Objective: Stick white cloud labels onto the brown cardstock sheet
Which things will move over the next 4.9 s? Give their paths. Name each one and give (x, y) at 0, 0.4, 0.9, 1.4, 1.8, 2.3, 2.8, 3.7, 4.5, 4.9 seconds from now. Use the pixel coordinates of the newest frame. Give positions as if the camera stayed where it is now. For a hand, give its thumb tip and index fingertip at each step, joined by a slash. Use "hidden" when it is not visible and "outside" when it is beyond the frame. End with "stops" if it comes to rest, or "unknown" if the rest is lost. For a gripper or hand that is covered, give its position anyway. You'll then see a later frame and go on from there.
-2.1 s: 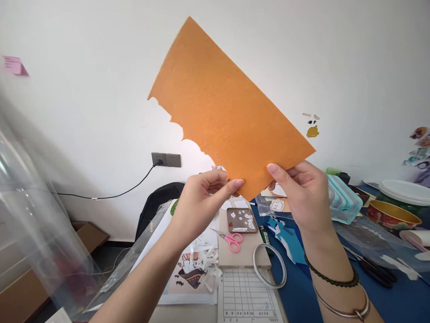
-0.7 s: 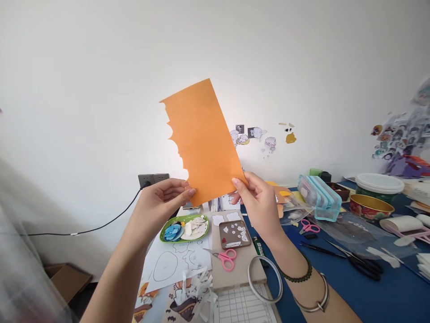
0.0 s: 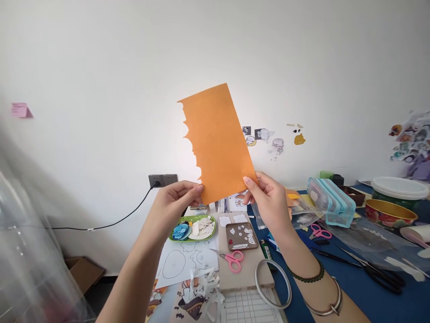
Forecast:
orange sheet with scalloped edge: (217, 144) (220, 143) (237, 114) (249, 107) (250, 109) (248, 109) (241, 111) (219, 130) (284, 193) (284, 193)
left hand: (205, 187)/(204, 192) (208, 190)/(205, 192) (205, 193)/(205, 199) (204, 199)/(204, 202) (203, 199)/(201, 202) (201, 198)/(200, 201) (194, 191)/(201, 200) (214, 189)/(211, 189) (215, 186)/(216, 188) (215, 194)/(218, 193)
right hand: (245, 177)/(241, 179) (245, 177)/(241, 180) (254, 179)/(254, 181) (257, 180)/(256, 181) (257, 180)/(256, 182) (258, 181)/(256, 182) (256, 182)/(256, 182) (257, 170)/(254, 172) (303, 185)/(305, 186) (260, 189)/(258, 194)

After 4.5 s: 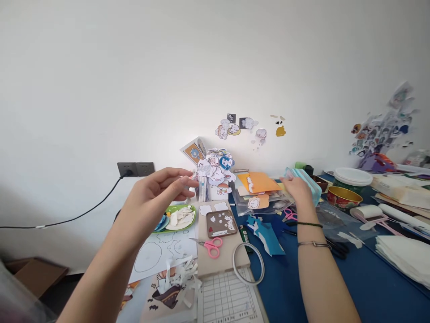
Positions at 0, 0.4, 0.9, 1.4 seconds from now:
brown tray with white cutouts: (221, 223) (221, 223) (214, 225) (230, 227)
left hand: (192, 174)/(194, 176) (192, 182)/(196, 181) (199, 194)/(207, 192) (225, 217)/(228, 222)
right hand: (281, 175)/(283, 175) (241, 178)/(239, 183) (220, 225)/(218, 229) (280, 192)/(281, 201)

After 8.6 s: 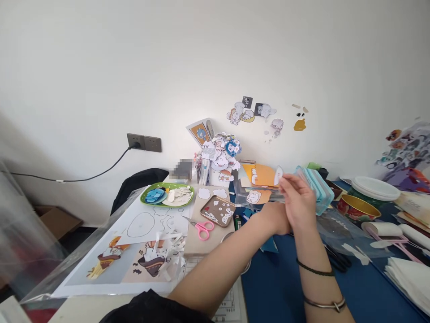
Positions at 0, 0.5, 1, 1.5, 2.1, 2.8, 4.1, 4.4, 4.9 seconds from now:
orange sheet with scalloped edge: (266, 176) (266, 176) (266, 176) (282, 183) (276, 189) (264, 165) (265, 159) (271, 172) (289, 177)
small white paper cutout: (278, 176) (254, 182) (210, 165) (203, 162) (204, 162) (242, 194) (257, 191) (261, 192) (277, 191)
left hand: (292, 207)/(284, 201) (255, 188)/(250, 196) (212, 167)/(208, 175) (204, 164)/(201, 173) (204, 166)/(201, 176) (245, 193)/(240, 204) (247, 204)/(242, 208) (239, 226)/(243, 227) (239, 227)/(239, 231)
right hand: (279, 180)/(281, 178) (256, 187)/(256, 187) (284, 185)/(282, 184) (295, 189)/(297, 189) (285, 193)/(284, 193) (269, 185)/(270, 181) (257, 187)/(260, 185) (261, 187)/(264, 187) (283, 187)/(282, 186)

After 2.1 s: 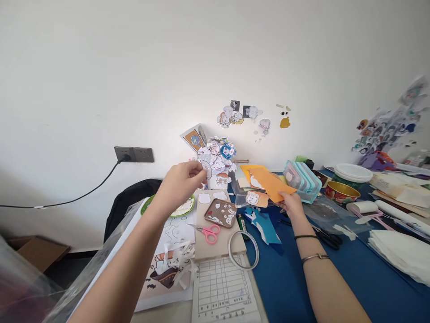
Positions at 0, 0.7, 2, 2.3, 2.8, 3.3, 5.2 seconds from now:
orange sheet with scalloped edge: (272, 184) (261, 164) (261, 158) (267, 169) (283, 172) (282, 169) (294, 175)
small white paper cutout: (206, 169) (244, 194) (256, 188) (259, 189) (273, 186) (271, 186) (284, 185)
left hand: (207, 172)/(205, 182) (247, 193)/(244, 202) (250, 202)/(245, 207) (244, 224)/(247, 224) (244, 224)/(244, 228) (243, 225)/(244, 229) (248, 228)/(244, 228)
right hand: (280, 186)/(279, 187) (267, 182)/(267, 178) (256, 185)/(258, 182) (260, 184)/(261, 184) (278, 182)/(277, 180) (276, 182)/(275, 181) (289, 183)/(288, 182)

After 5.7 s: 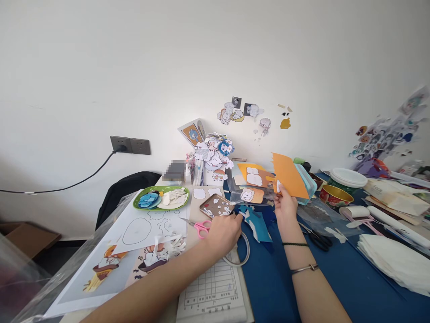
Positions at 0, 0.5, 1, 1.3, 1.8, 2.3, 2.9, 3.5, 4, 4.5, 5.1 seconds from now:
orange sheet with scalloped edge: (289, 176) (288, 176) (283, 173) (279, 171) (268, 173) (268, 174) (263, 178) (270, 179) (269, 180) (265, 178) (264, 171)
small white paper cutout: (278, 186) (278, 186) (276, 184) (275, 183) (270, 187) (268, 188) (264, 198) (267, 192) (265, 191) (261, 190) (261, 189)

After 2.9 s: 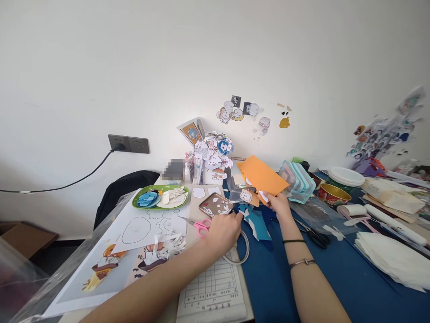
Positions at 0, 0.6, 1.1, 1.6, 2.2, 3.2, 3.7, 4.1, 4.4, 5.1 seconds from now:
orange sheet with scalloped edge: (262, 177) (269, 178) (268, 179) (264, 177) (263, 170) (261, 168) (261, 170) (267, 170) (272, 170) (276, 174)
small white paper cutout: (263, 196) (266, 191) (264, 190) (260, 189) (260, 188) (260, 188) (261, 187) (265, 187) (269, 188) (272, 189)

